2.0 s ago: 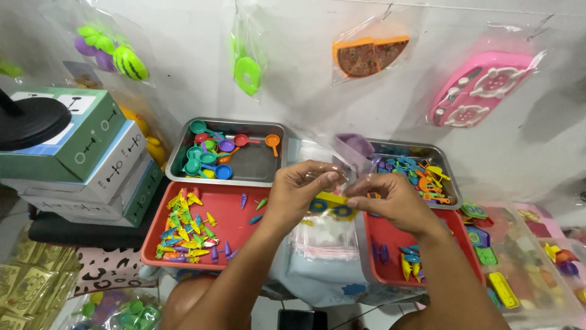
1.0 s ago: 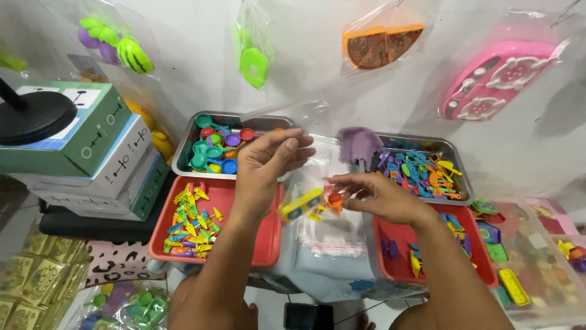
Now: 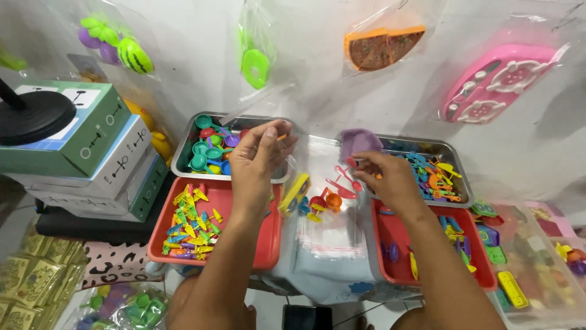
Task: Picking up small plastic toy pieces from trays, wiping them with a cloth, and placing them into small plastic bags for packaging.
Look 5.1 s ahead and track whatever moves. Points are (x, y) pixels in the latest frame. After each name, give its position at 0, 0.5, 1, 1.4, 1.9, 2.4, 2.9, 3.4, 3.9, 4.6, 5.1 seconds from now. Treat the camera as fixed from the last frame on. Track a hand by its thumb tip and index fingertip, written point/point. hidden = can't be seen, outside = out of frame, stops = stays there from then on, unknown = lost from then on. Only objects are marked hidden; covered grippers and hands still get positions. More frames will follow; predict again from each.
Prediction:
clear plastic bag: (278, 154) (316, 167) (329, 181) (337, 178) (335, 196) (337, 197) (337, 198) (341, 202) stops
yellow toy stove with blue burners: (294, 194) (310, 208) (310, 221) (311, 215) (331, 241) (328, 222) (330, 232) stops
red toy utensil set: (345, 182) (357, 160) (357, 179) (357, 178) (435, 159) (382, 142) (383, 153) (382, 147) (389, 146) (381, 156) (379, 151)
left hand: (272, 131)/(280, 122) (317, 152)/(331, 146) (350, 180)/(349, 162) (346, 175)/(350, 163) (355, 181)/(364, 171) (366, 190)/(370, 176) (362, 192)/(364, 178) (367, 197)/(366, 180) stops
right hand: (355, 180)/(353, 161) (368, 167)/(377, 153) (366, 169)/(365, 158) (378, 174)/(376, 163) (458, 150)/(464, 136) (413, 142)/(422, 136) (409, 151)/(418, 148) (412, 148)/(418, 145) (415, 148)/(422, 135) (407, 156)/(415, 142) (403, 154)/(410, 141)

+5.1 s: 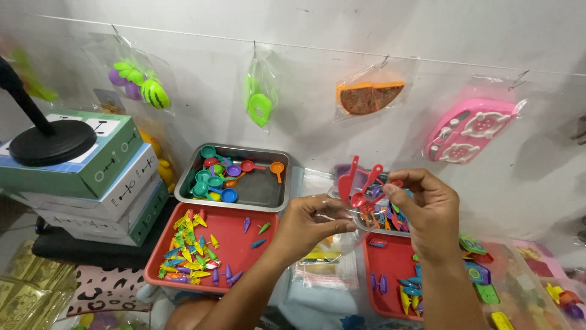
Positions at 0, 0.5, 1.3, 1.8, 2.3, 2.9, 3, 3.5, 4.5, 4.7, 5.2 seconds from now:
clear plastic bag: (330, 231) (331, 232) (320, 217) (331, 222) (338, 231) (335, 231) (334, 231) (336, 229) (335, 228) stops
red toy utensil set: (363, 185) (367, 188) (345, 195) (346, 205) (383, 183) (367, 188) (365, 189) (362, 192) (355, 197) (351, 201) (346, 206)
left hand: (353, 230)/(351, 210) (352, 228)/(350, 214) (318, 183)/(331, 189) (343, 207)/(338, 196) (344, 213)/(348, 204) (345, 221)/(349, 210) (345, 221)/(349, 210) (345, 221)/(349, 209) (344, 220)/(345, 206) (344, 221)/(345, 207) (348, 218)/(347, 209)
right hand: (384, 189)/(391, 177) (387, 194)/(386, 177) (365, 195)/(365, 176) (357, 199)/(357, 188) (407, 180)/(414, 171) (381, 187)/(388, 177) (381, 188)/(387, 178) (377, 185)/(384, 176) (366, 191)/(369, 183) (361, 193)/(364, 184) (356, 196)/(359, 178)

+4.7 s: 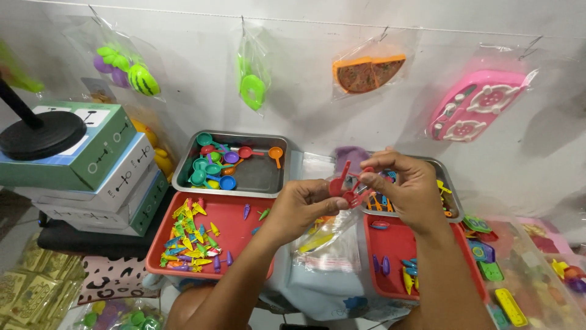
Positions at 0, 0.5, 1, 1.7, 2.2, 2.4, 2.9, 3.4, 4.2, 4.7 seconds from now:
clear plastic bag: (333, 212) (335, 209) (329, 204) (323, 205) (323, 203) (328, 192) (333, 192) (333, 190) (338, 202) (337, 190)
yellow toy stove with blue burners: (316, 242) (319, 239) (316, 235) (314, 241) (317, 240) (322, 227) (313, 234) (314, 224) (318, 240) (315, 225)
red toy utensil set: (349, 184) (344, 190) (341, 184) (336, 177) (335, 180) (354, 171) (348, 171) (347, 178) (349, 197) (345, 182)
left hand: (343, 205)/(344, 191) (347, 202)/(345, 193) (338, 191)/(337, 185) (325, 180)/(331, 176) (331, 185)/(334, 172) (336, 201)/(335, 181) (333, 193)/(334, 180) (335, 193)/(335, 178) (342, 207)/(343, 193) (335, 195)/(337, 188)
right hand: (360, 176)/(362, 166) (354, 179)/(357, 160) (359, 180)/(354, 167) (350, 187)/(354, 157) (350, 187)/(352, 180) (364, 177)/(367, 174) (362, 177)/(363, 170) (351, 187)/(353, 178) (349, 179)/(353, 174) (366, 175)/(367, 153)

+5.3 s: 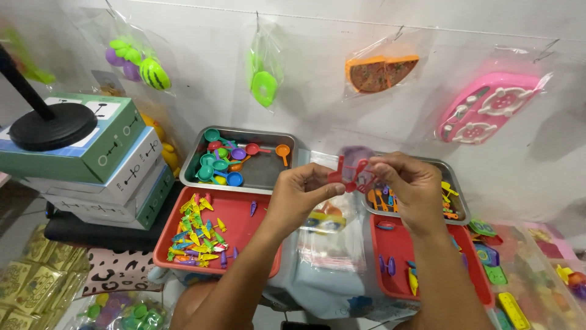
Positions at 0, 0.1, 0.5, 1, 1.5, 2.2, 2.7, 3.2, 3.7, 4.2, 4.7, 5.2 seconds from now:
clear plastic bag: (344, 183) (344, 183) (346, 178) (353, 175) (361, 167) (361, 166) (368, 184) (363, 181) (366, 177) (356, 181) (360, 184) (364, 163)
yellow toy stove with blue burners: (325, 220) (320, 217) (326, 220) (328, 220) (333, 219) (328, 210) (331, 226) (328, 225) (328, 219) (327, 218) (330, 225) (338, 206)
red toy utensil set: (352, 174) (352, 173) (357, 171) (353, 174) (351, 170) (357, 179) (362, 193) (361, 188) (349, 189) (342, 187) (340, 190) (349, 178)
left hand: (343, 191)/(337, 178) (341, 188)/(336, 175) (340, 199)/(339, 182) (345, 202)/(343, 187) (347, 207)/(346, 199) (342, 188)/(344, 182) (352, 205)/(353, 194) (347, 194)/(350, 192) (348, 205)/(347, 191) (349, 206)/(346, 189) (348, 208)/(348, 195) (351, 221)/(353, 196)
right hand: (374, 166)/(370, 159) (376, 164)/(368, 157) (363, 175)/(366, 167) (365, 173)/(368, 167) (380, 165)/(377, 154) (367, 178)/(367, 154) (362, 175)/(365, 168) (377, 168)/(376, 161) (355, 188)/(357, 174) (364, 181)/(368, 169) (370, 181)/(366, 179) (372, 177)/(374, 166)

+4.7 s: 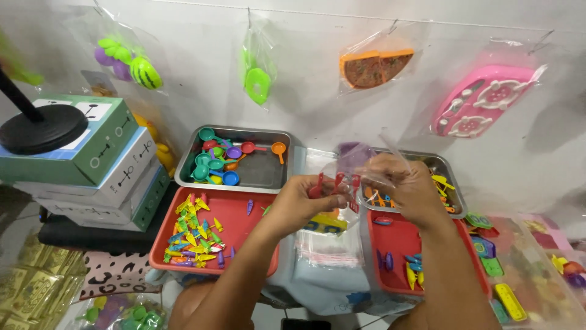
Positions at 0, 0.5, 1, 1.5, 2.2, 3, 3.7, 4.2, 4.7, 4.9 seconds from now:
clear plastic bag: (355, 182) (359, 160) (368, 151) (372, 147) (382, 150) (399, 161) (391, 155) (395, 155) (381, 142) (384, 146)
yellow toy stove with blue burners: (326, 223) (334, 204) (338, 215) (343, 214) (340, 206) (344, 208) (344, 210) (344, 208) (339, 200) (339, 202)
red toy utensil set: (336, 188) (344, 176) (348, 173) (352, 171) (356, 181) (363, 177) (359, 180) (352, 179) (349, 172) (347, 175)
left hand: (344, 205)/(344, 193) (347, 218)/(349, 193) (346, 217)/(347, 203) (348, 221)/(349, 203) (343, 226)/(341, 205) (348, 230)/(341, 216) (347, 228)/(343, 203) (345, 225)/(345, 199) (342, 216)/(341, 191) (345, 217)/(344, 189)
right hand: (365, 178)/(361, 176) (368, 174)/(369, 163) (373, 168)/(373, 150) (362, 177)/(363, 162) (362, 181)/(365, 172) (347, 184)/(352, 171) (349, 186)/(349, 170) (360, 178)/(364, 169) (373, 174)/(373, 161) (368, 180)/(369, 163)

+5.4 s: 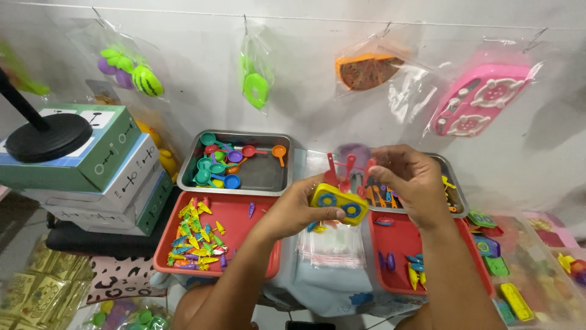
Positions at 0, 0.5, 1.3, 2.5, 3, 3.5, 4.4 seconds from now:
clear plastic bag: (374, 139) (390, 151) (395, 154) (380, 141) (380, 147) (379, 145) (369, 138)
red toy utensil set: (348, 172) (355, 177) (350, 176) (351, 175) (357, 181) (357, 184) (352, 180)
left hand: (342, 219)/(342, 192) (344, 223)/(346, 196) (346, 219)/(346, 192) (347, 217)/(349, 192) (347, 225)/(349, 199) (351, 225)/(351, 193) (340, 195)/(345, 177)
right hand: (374, 170)/(375, 156) (352, 186)/(357, 174) (369, 178)/(373, 165) (375, 169)/(375, 157) (365, 177)/(367, 169) (372, 171)/(372, 162) (371, 169)/(365, 165)

